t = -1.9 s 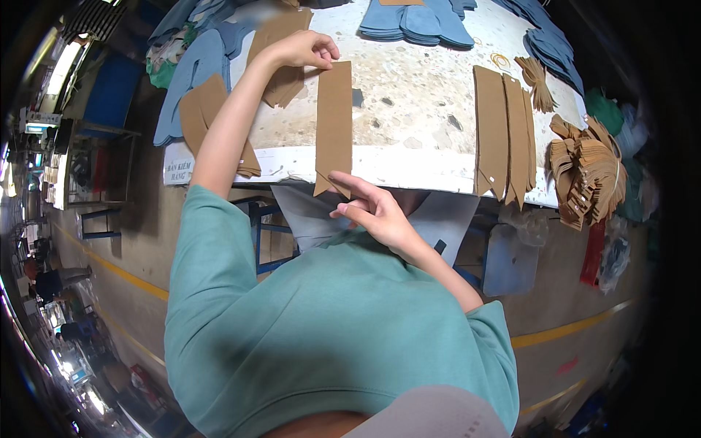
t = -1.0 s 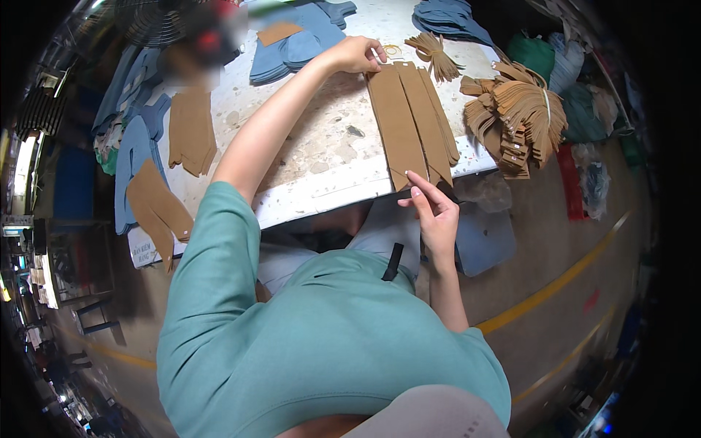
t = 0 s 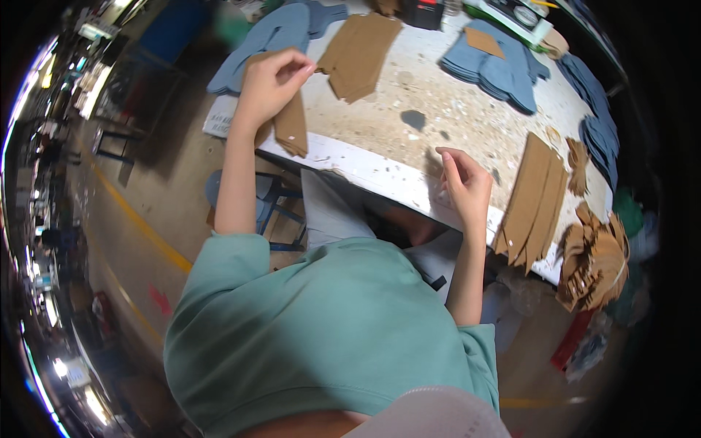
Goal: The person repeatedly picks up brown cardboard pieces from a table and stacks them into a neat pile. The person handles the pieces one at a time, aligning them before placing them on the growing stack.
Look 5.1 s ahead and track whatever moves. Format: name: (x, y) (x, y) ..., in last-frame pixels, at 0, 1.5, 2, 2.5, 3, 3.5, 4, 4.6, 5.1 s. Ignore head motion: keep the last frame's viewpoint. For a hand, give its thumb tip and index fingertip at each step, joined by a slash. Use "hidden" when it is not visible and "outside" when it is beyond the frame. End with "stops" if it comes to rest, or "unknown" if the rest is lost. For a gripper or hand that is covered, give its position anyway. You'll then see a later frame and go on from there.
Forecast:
wide brown pointed strip: (290, 118) (436, 145) (451, 163) (440, 154) (432, 151) stops
wide brown pointed strip: hidden (257, 98) (366, 61) (404, 137) stops
medium brown pointed strip: hidden hidden hidden hidden hidden hidden (374, 59) (409, 104) (458, 151)
left hand: (310, 72)/(311, 69) (249, 101)/(242, 100) (346, 59)/(347, 31) (382, 153)/(386, 128) (385, 160)/(389, 140) (338, 71)/(333, 65) (365, 87)/(362, 76) (408, 151)/(408, 144) (350, 75)/(340, 66)
right hand: (444, 157)/(440, 153) (444, 156)/(443, 128) (464, 182)/(467, 159) (447, 173)/(453, 149) (440, 171)/(445, 148) (411, 172)/(414, 158) (409, 176)/(411, 161) (424, 137)/(425, 118) (460, 172)/(464, 147)

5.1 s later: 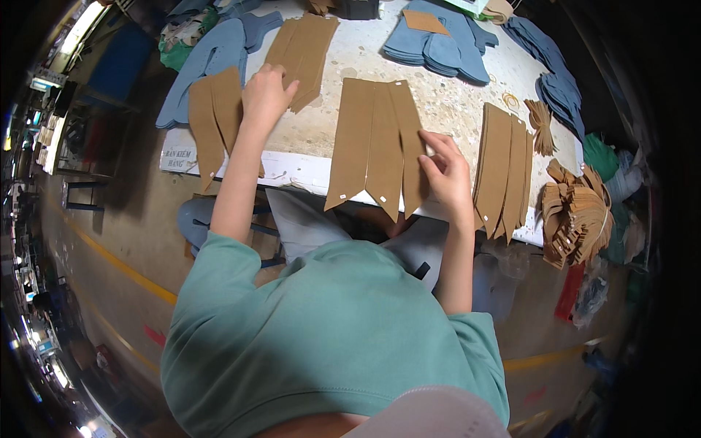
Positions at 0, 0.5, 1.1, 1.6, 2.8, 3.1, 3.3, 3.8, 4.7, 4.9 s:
medium brown pointed strip: (289, 57) (293, 64) (362, 135) (432, 148) (438, 152) (437, 153) (439, 148) (438, 144) (435, 126) (435, 126)
left hand: (292, 82)/(281, 75) (286, 70)/(283, 68) (391, 197)/(392, 189) (341, 148)/(343, 146) (338, 151)/(338, 148) (337, 152)/(338, 150) (337, 153)/(337, 150) (342, 159)/(344, 151) (281, 62)/(269, 60) (289, 46)/(281, 48)
right hand: (420, 158)/(420, 132) (421, 165)/(424, 138) (383, 145)/(382, 122) (442, 154)/(437, 131) (446, 191)/(447, 168) (448, 189)/(447, 164) (447, 182)/(445, 157) (439, 166)/(439, 150) (413, 155)/(411, 141) (414, 152)/(413, 137)

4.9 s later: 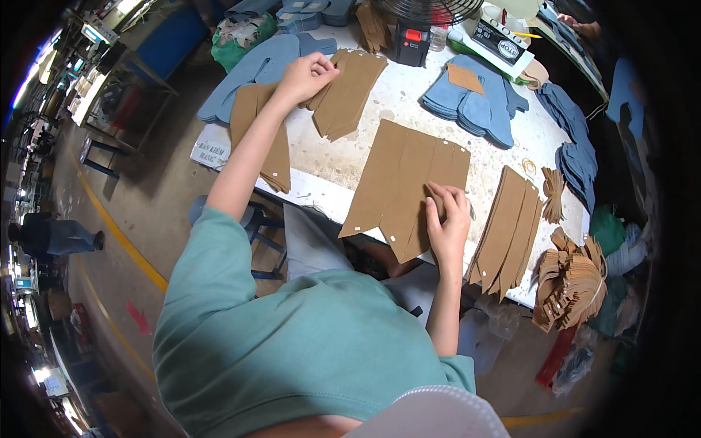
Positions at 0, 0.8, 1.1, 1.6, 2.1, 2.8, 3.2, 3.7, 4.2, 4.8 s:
narrow brown strip: (325, 81) (405, 183) (402, 184) (402, 184) (402, 184) (402, 184) (402, 184) (402, 184) (402, 184) (438, 198)
narrow brown strip: hidden hidden (326, 78) (326, 77) (338, 86) (408, 195) (399, 202) (408, 183) (411, 184) (417, 186)
left hand: (339, 76)/(331, 76) (365, 165)/(362, 160) (316, 89)/(309, 86) (316, 88)/(313, 84) (339, 91)/(338, 89) (358, 179)/(357, 176) (347, 189)/(344, 178) (356, 164)/(354, 161) (403, 153)/(402, 148) (440, 197)/(442, 192)
right hand: (431, 200)/(433, 186) (450, 197)/(450, 190) (455, 195)/(459, 184) (454, 199)/(453, 190) (447, 201)/(447, 188) (455, 220)/(457, 214) (446, 223)/(450, 215) (458, 207)/(460, 204) (450, 209)/(455, 198) (480, 227)/(483, 216)

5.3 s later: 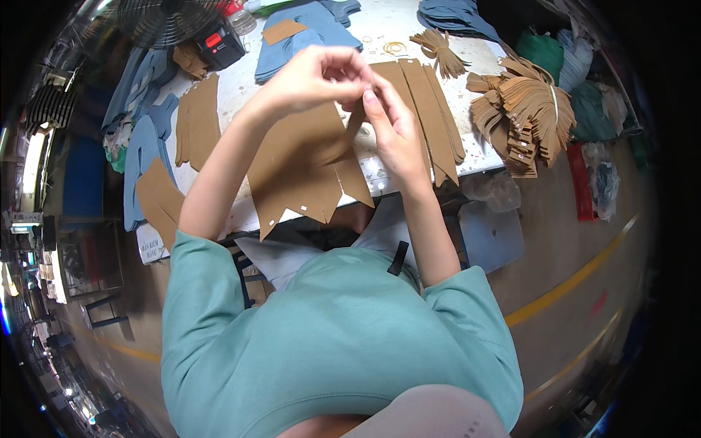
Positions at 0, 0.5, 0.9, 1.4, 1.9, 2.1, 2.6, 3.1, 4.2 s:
medium brown pointed strip: (349, 170) (349, 170) (349, 170) (349, 170) (349, 170) (349, 170) (349, 170) (340, 142) (318, 150)
narrow brown strip: (352, 131) (456, 94) (444, 111) (446, 113) hidden hidden hidden hidden hidden
narrow brown strip: (354, 126) (459, 92) (447, 109) stops
left hand: (365, 92)/(366, 87) (436, 47)/(434, 47) (424, 65)/(420, 63) (423, 66)/(417, 63) (428, 63)/(424, 59) (439, 63)/(439, 57) (314, 45)/(313, 43) (321, 91)/(316, 84) (301, 97)/(298, 91)
right hand: (365, 95)/(363, 70) (477, 128)/(475, 115) (459, 140)/(468, 126) (470, 145)/(473, 143) (458, 142)/(463, 144) (453, 147)/(463, 144) (450, 138)/(455, 126) (375, 191)/(383, 200) (342, 201)/(346, 212)

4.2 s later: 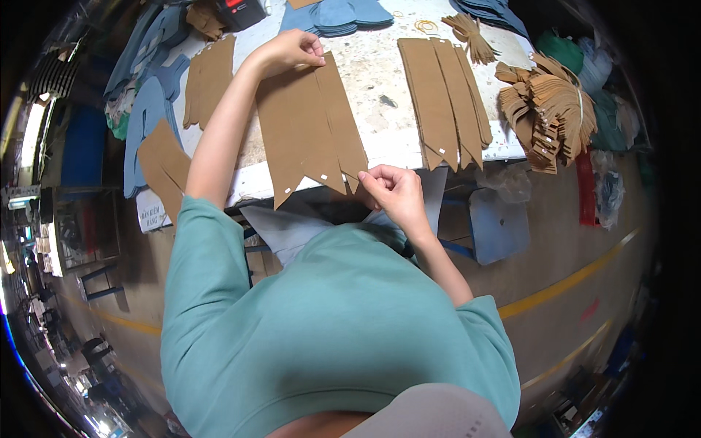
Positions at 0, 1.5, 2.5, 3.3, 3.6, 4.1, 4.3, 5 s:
wide brown pointed strip: (310, 126) (310, 126) (282, 140) (358, 101) (431, 98) stops
wide brown pointed strip: (280, 137) (280, 137) (283, 199) (359, 174) (434, 161) hidden hidden hidden
medium brown pointed strip: (342, 118) (458, 94) stops
left hand: (324, 64)/(320, 58) (354, 19)/(348, 16) (268, 80)/(270, 69) (329, 46)/(327, 42) (410, 41)/(405, 37) (410, 35)/(402, 26) (342, 18)/(337, 12) (176, 194)/(173, 194)
right hand: (362, 174)/(365, 185) (435, 188)/(439, 198) (306, 203)/(302, 216) (364, 168)/(361, 190) (447, 154)/(436, 168) (442, 156)/(430, 178) (439, 173)/(434, 196) (351, 123)/(353, 125)

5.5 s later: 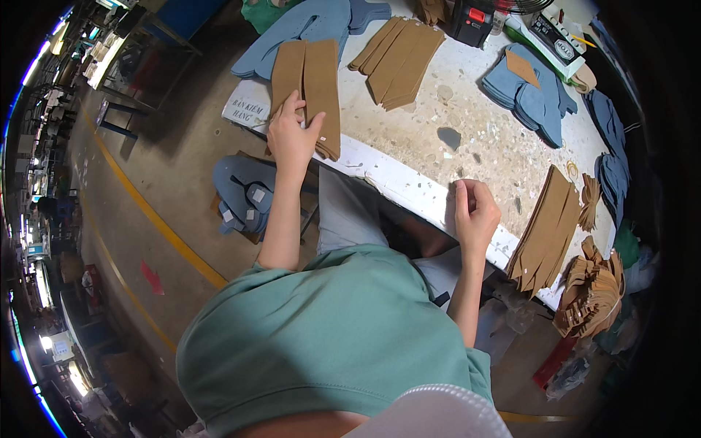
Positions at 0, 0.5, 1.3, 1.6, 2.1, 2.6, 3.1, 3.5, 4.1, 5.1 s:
wide brown pointed strip: (322, 96) (324, 97) (393, 164) (472, 169) (474, 180) (462, 171) (455, 167) stops
wide brown pointed strip: (287, 79) (287, 79) (287, 79) (285, 90) (397, 86) (434, 144) (422, 144) stops
medium brown pointed strip: hidden hidden hidden hidden hidden (415, 68) (415, 68) (415, 68) (415, 62) (476, 157)
left hand: (322, 116)/(305, 100) (323, 110)/(304, 90) (283, 96)/(268, 88) (277, 89)/(268, 84) (385, 66)/(388, 34) (405, 159)/(414, 139) (402, 156)/(407, 140) (401, 158)/(405, 145) (396, 99)/(392, 84) (379, 86)/(359, 75)
right hand: (462, 184)/(463, 186) (460, 184)/(461, 185) (413, 172)/(404, 143) (479, 184)/(483, 155) (481, 207)/(488, 182) (466, 194)/(476, 171) (459, 191)/(468, 166) (456, 189)/(463, 169) (457, 186)/(461, 172) (476, 175)/(482, 149)

